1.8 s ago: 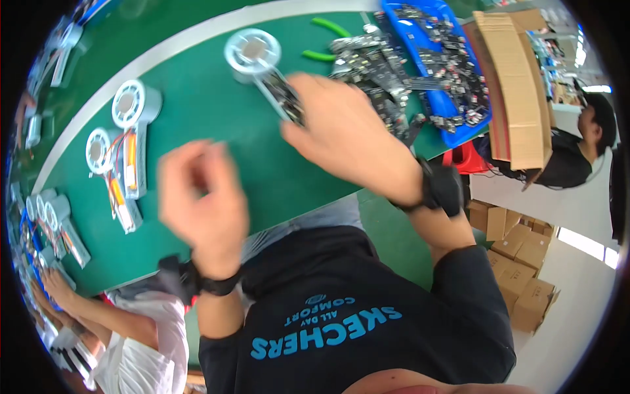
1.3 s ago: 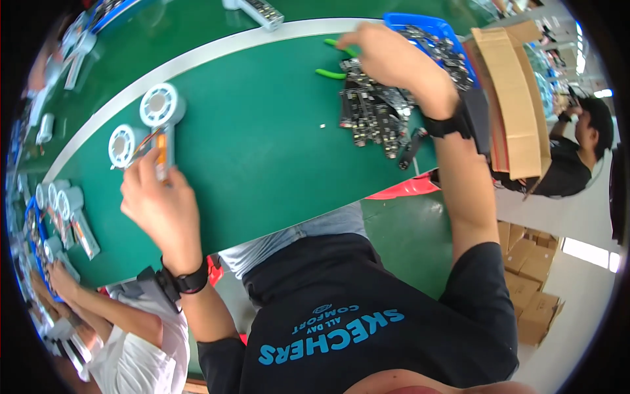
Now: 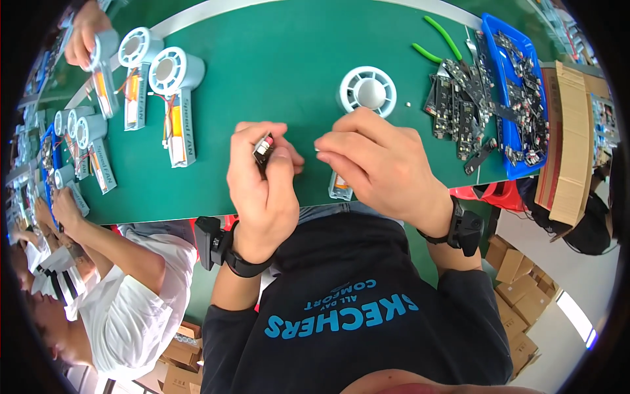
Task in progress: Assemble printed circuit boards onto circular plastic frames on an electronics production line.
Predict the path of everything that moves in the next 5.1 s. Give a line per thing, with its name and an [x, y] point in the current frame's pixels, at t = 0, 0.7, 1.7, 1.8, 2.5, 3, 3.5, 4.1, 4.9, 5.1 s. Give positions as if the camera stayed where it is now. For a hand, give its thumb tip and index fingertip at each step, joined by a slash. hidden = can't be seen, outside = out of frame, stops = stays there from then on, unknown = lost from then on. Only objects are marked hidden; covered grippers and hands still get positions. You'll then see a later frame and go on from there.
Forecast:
black circuit board strip: [264, 153] [132, 136] [341, 152] [340, 153] [317, 161] [311, 167] [308, 158] [305, 141] [324, 162] [323, 162]
light blue fan frame with orange battery: [136, 71] [138, 81] [145, 127] stops
light blue fan frame with orange battery: [102, 71] [115, 103] [130, 158] stops
left hand: [270, 144]/[265, 127] [150, 125]/[125, 124] [348, 164]/[351, 128] [348, 166]/[350, 131] [326, 173]/[332, 146] [324, 182]/[333, 160] [325, 171]/[328, 141] [323, 149]/[314, 109] [334, 172]/[332, 134] [330, 173]/[328, 135]
right hand: [335, 153]/[328, 145] [336, 157]/[336, 150] [350, 150]/[361, 137] [349, 150]/[361, 137] [339, 164]/[346, 143] [343, 171]/[345, 152] [362, 159]/[363, 147] [379, 173]/[369, 163] [375, 152]/[359, 148] [379, 167]/[362, 163]

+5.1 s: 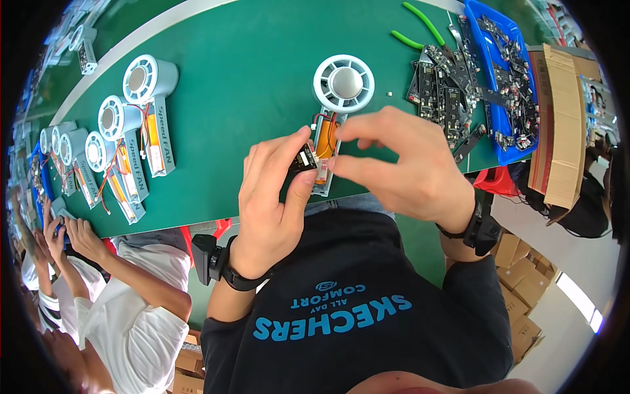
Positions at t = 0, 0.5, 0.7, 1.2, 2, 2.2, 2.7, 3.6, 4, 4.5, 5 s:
black circuit board strip: [302, 161] [310, 162] [310, 161] [314, 160] [328, 152] [319, 142] [325, 133] [325, 140] [340, 144] [322, 140] [321, 141]
left hand: [311, 171]/[306, 132] [314, 169]/[318, 130] [313, 170]/[319, 132] [308, 166]/[317, 130] [323, 165]/[323, 126] [328, 162]/[333, 122] [337, 156]/[354, 123] [325, 156]/[353, 124] [327, 155]/[345, 126] stops
right hand: [361, 162]/[342, 159] [340, 156]/[335, 148] [344, 157]/[336, 148] [342, 159]/[334, 150] [352, 136]/[346, 126] [357, 136]/[354, 129] [365, 140]/[364, 136] [365, 140]/[359, 137] [363, 138]/[359, 136] stops

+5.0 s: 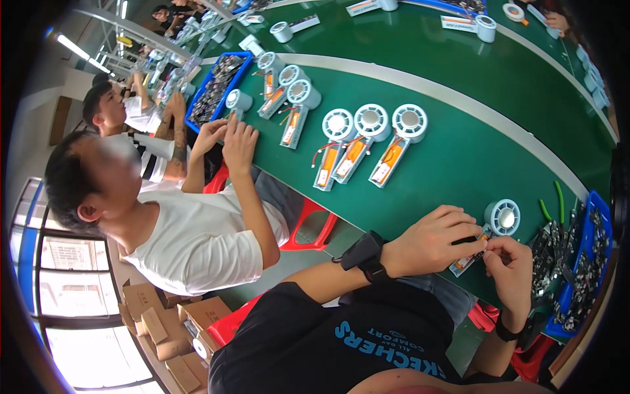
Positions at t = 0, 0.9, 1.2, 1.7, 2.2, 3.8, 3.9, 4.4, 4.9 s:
left hand: [465, 251]/[482, 242] [457, 257]/[473, 245] [468, 242]/[483, 215] [307, 316]/[301, 297] [165, 331]/[166, 327] [151, 238]/[151, 238] [152, 237]/[153, 238] [138, 196]/[139, 196] [139, 181]/[139, 181]
right hand: [486, 253]/[484, 251] [475, 265]/[474, 260] [482, 256]/[483, 246] [549, 174]/[539, 162] [117, 310]/[111, 308] [104, 180]/[104, 179] [105, 179]/[105, 178] [113, 155]/[113, 155] [120, 123]/[121, 122]

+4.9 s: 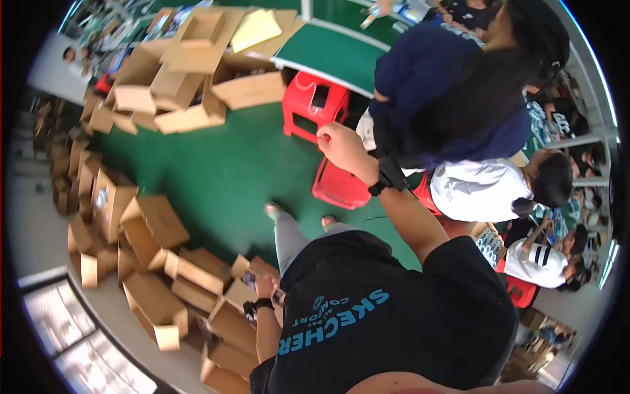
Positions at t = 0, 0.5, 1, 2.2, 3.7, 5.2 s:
light blue fan frame with orange battery: hidden [340, 25] [351, 39] [355, 261] [477, 271] [564, 288]
left hand: [273, 273]/[274, 274] [204, 173]/[206, 175] [206, 175]/[209, 178] [340, 254]/[341, 253] [472, 274]/[471, 270] [561, 293]/[560, 290]
right hand: [327, 139]/[328, 134] [339, 45]/[351, 49] [329, 48]/[340, 47] [327, 274]/[334, 270] [462, 350]/[462, 348] [537, 320]/[537, 319]

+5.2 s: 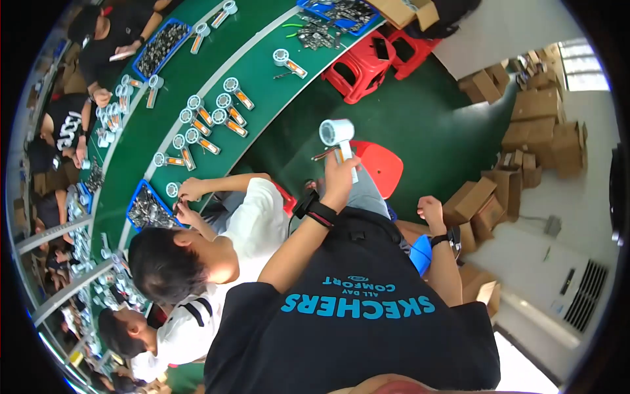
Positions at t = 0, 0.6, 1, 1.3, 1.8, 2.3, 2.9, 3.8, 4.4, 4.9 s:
black circuit board strip: [282, 75] [282, 75] [282, 75] [282, 75] [282, 75] [282, 75] [282, 75] [291, 77] [293, 75] [297, 76]
light blue fan frame with orange battery: [340, 144] [268, 99] [272, 101] [288, 92] [277, 94] [274, 94] [280, 92] [266, 86] stops
red plastic stool: [377, 167] [356, 179] [390, 222] [369, 185] [335, 155] [332, 166] [327, 151] [320, 121] stops
left hand: [352, 159]/[346, 151] [276, 104]/[263, 106] [284, 116]/[262, 101] [297, 108]/[282, 97] [289, 107]/[275, 99] [286, 107]/[274, 98] [292, 107]/[279, 101] [298, 79]/[289, 70] stops
right hand: [421, 201]/[418, 201] [357, 144]/[356, 145] [318, 169]/[316, 170] [279, 141]/[277, 143] [281, 114]/[279, 116] [324, 150]/[325, 150] [312, 146]/[312, 146] [292, 59]/[287, 58] [296, 66]/[296, 69] [301, 66]/[298, 67]

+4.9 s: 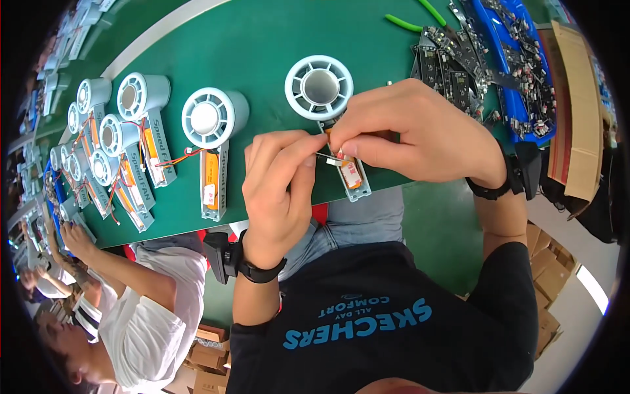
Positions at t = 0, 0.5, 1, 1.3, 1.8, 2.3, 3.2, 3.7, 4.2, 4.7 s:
black circuit board strip: [323, 155] [325, 151] [326, 140] [325, 136] [324, 136] [315, 141] [312, 138] [319, 137] stops
left hand: [310, 157]/[321, 140] [311, 156]/[323, 140] [309, 150]/[321, 131] [306, 147]/[318, 128] [306, 146]/[316, 127] [296, 152]/[304, 135] [318, 160]/[307, 135] [323, 158]/[316, 135] stops
right hand: [351, 148]/[339, 145] [361, 145]/[350, 140] [353, 150]/[346, 139] [349, 146]/[341, 137] [349, 142]/[338, 132] [346, 145]/[329, 126] [348, 138]/[343, 126] [351, 132]/[346, 120] stops

